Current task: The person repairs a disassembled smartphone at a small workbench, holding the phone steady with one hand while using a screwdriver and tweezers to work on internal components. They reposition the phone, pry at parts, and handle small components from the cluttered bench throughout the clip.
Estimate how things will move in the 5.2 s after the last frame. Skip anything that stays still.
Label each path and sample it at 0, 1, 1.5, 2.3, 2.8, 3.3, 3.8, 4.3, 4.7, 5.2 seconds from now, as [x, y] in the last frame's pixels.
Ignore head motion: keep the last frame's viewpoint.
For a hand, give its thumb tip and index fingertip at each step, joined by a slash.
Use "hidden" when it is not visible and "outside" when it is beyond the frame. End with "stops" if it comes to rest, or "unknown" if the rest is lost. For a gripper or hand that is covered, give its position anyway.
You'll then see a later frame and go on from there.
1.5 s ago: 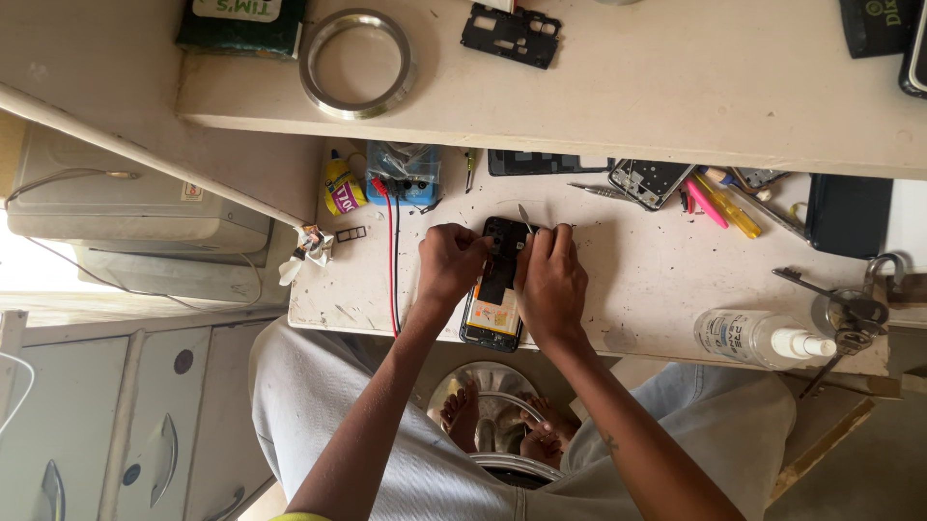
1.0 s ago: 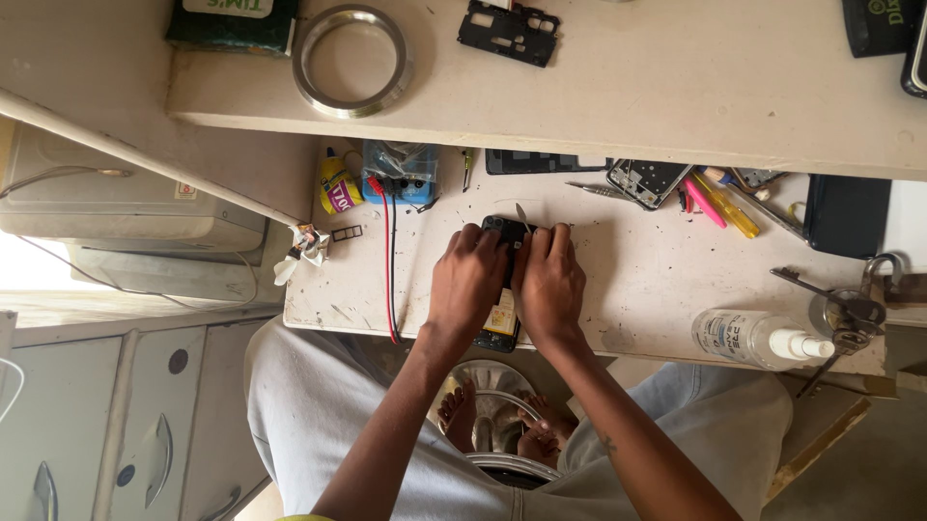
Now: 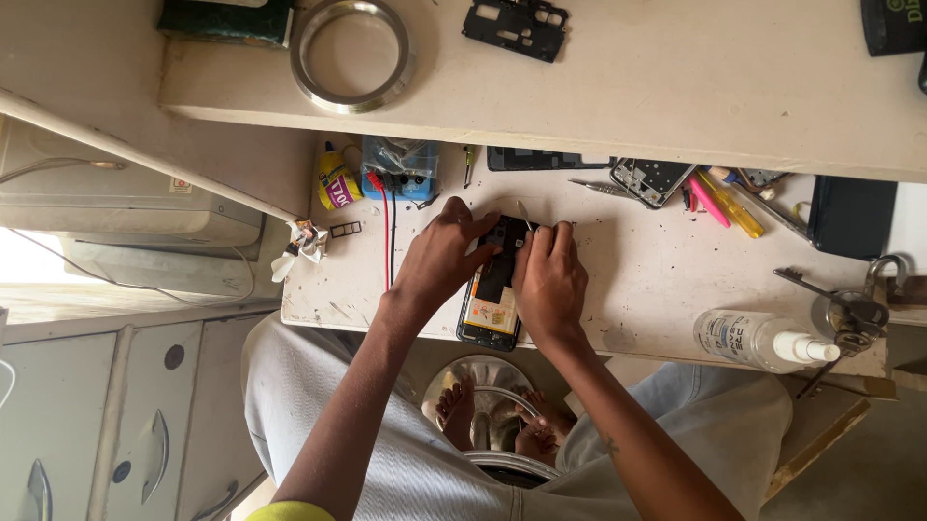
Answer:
thin metal pry tool: [540, 256] [544, 252] [544, 251] [575, 244] [559, 245] [559, 249] [556, 248] [555, 245] [557, 244] [599, 260]
left hand: [494, 251]/[497, 212] [480, 294]/[469, 263] [496, 270]/[487, 234] [500, 265]/[475, 232] [499, 262]/[478, 221] [498, 263]/[478, 223] [498, 265]/[478, 226] [498, 265]/[478, 229] [499, 266]/[488, 223] [502, 271]/[499, 225]
right hand: [526, 239]/[537, 243] [528, 232]/[539, 239] [528, 230]/[539, 235] [538, 212]/[554, 218] [511, 240]/[515, 210] [516, 242]/[513, 209] [511, 245]/[511, 205] [515, 241]/[514, 208] [517, 243]/[516, 210] [568, 240]/[563, 236]

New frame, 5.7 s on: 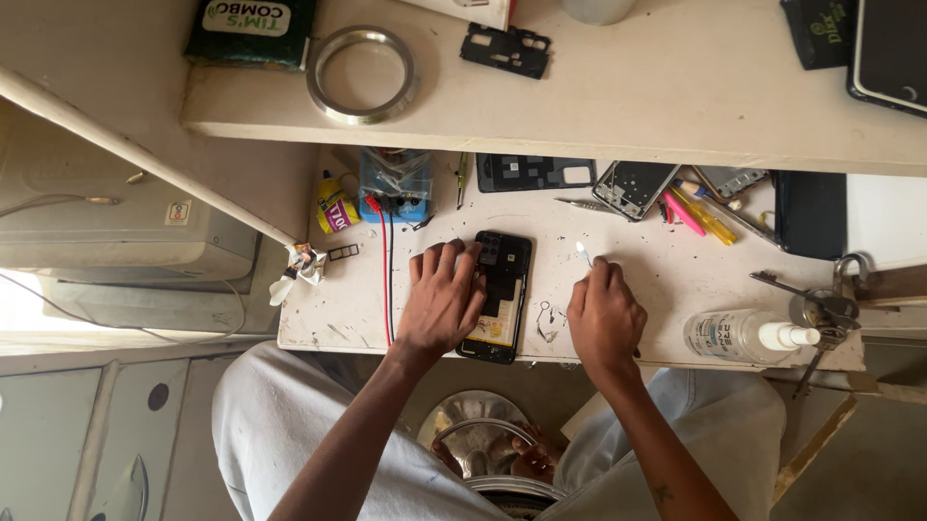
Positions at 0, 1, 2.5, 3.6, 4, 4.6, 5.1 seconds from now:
thin metal pry tool: [608, 300] [600, 302] [601, 301] [566, 295] [565, 292] [553, 305] [554, 304]
left hand: [481, 285]/[473, 243] [477, 270]/[489, 233] [474, 294]/[476, 236] stops
right hand: [590, 276]/[596, 266] [580, 275]/[588, 270] [581, 279]/[589, 276] [530, 283]/[533, 284] [529, 282]/[532, 282] [520, 294]/[528, 291] [519, 286]/[525, 284]

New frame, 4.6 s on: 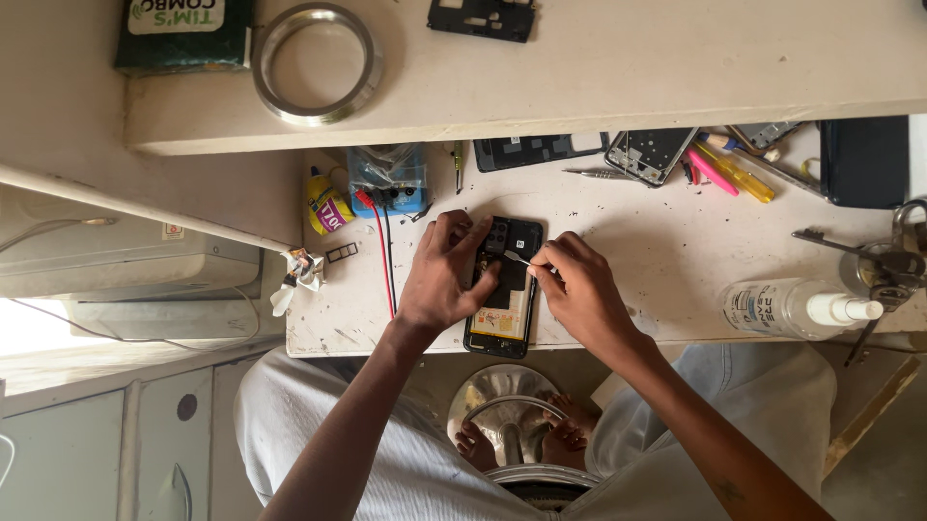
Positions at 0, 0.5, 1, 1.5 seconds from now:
right hand: [534, 272]/[541, 269] [532, 263]/[538, 261] [533, 264]/[539, 261] [523, 256]/[531, 252]

